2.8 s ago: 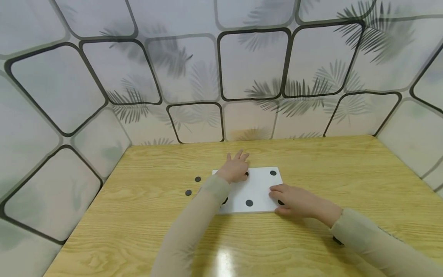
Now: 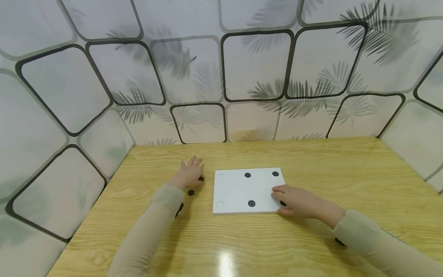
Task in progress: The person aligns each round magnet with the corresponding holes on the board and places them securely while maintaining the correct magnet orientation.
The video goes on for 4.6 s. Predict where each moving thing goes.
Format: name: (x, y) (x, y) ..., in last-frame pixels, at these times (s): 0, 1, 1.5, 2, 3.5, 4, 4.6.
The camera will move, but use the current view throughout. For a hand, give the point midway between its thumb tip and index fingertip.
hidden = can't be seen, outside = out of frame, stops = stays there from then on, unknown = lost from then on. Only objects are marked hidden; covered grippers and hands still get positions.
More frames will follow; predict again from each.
round black magnet: (201, 178) (204, 183) (212, 194) (218, 202) stops
left hand: (200, 183) (203, 186) (209, 197) (214, 205) (215, 206) (202, 200) (191, 199)

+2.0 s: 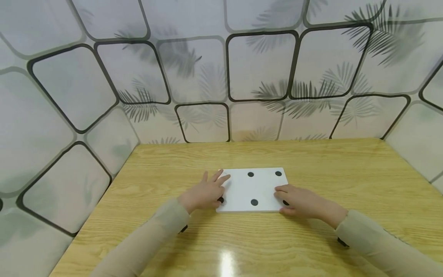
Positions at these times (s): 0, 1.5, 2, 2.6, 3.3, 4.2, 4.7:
round black magnet: (195, 191) (195, 191) (195, 191) (195, 191) (195, 190) (209, 182) (221, 175)
left hand: (217, 203) (218, 204) (205, 199) (195, 197) (193, 193) (207, 184) (221, 176)

